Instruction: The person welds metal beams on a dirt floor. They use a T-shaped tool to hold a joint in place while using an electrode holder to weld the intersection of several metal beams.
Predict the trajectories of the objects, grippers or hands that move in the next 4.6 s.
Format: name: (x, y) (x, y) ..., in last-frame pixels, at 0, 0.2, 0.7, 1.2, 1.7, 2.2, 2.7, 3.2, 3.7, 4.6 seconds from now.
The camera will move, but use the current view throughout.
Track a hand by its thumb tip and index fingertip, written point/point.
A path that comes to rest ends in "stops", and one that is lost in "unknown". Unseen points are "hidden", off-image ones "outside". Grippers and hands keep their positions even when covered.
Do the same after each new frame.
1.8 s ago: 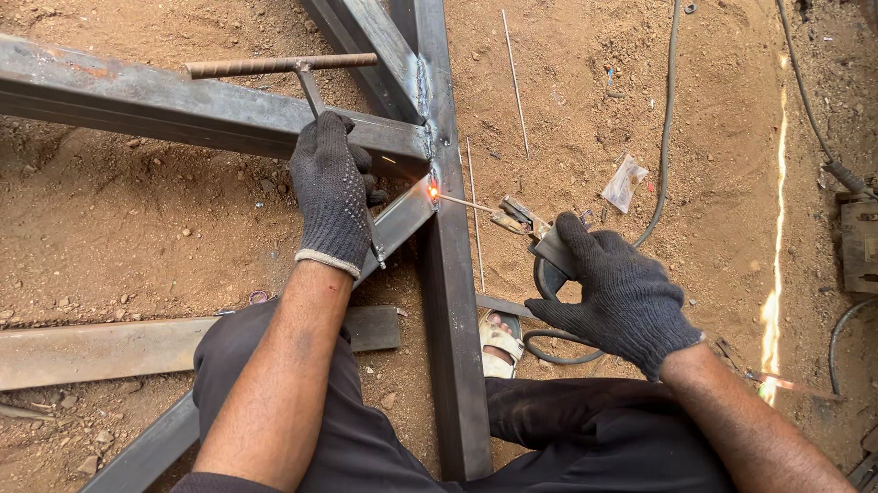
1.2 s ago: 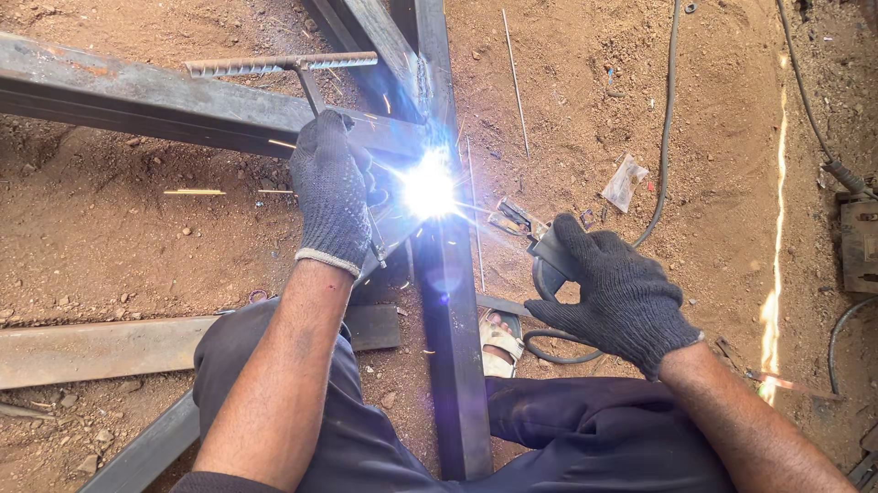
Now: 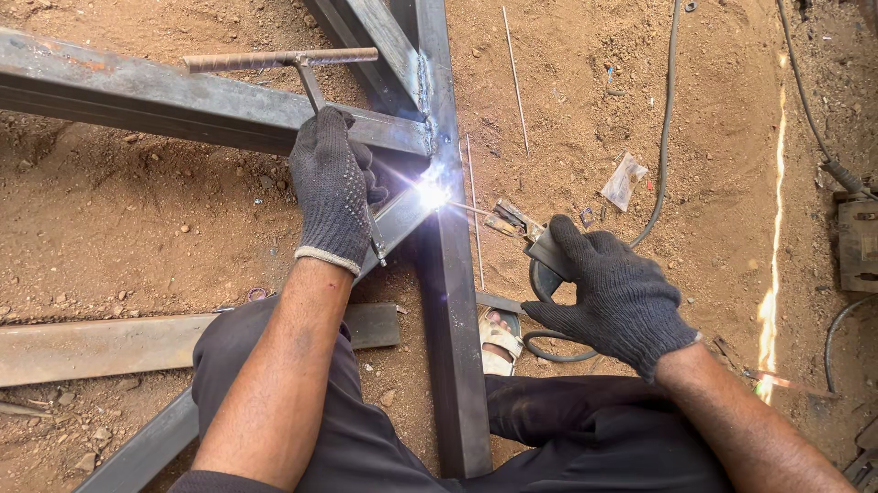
electrode holder with welding rod: (540, 242) (539, 244) (537, 244) (538, 245) (536, 244) (534, 247) (530, 248) (538, 240) (628, 211) (622, 210)
right hand: (528, 312)/(552, 219) (526, 314)/(552, 217) (528, 315)/(551, 220) (533, 317)/(555, 253) (525, 314)/(552, 223) (526, 318)/(550, 222) (522, 319)/(539, 227) (531, 313)/(553, 232) (584, 275)/(659, 194) (582, 275)/(651, 207)

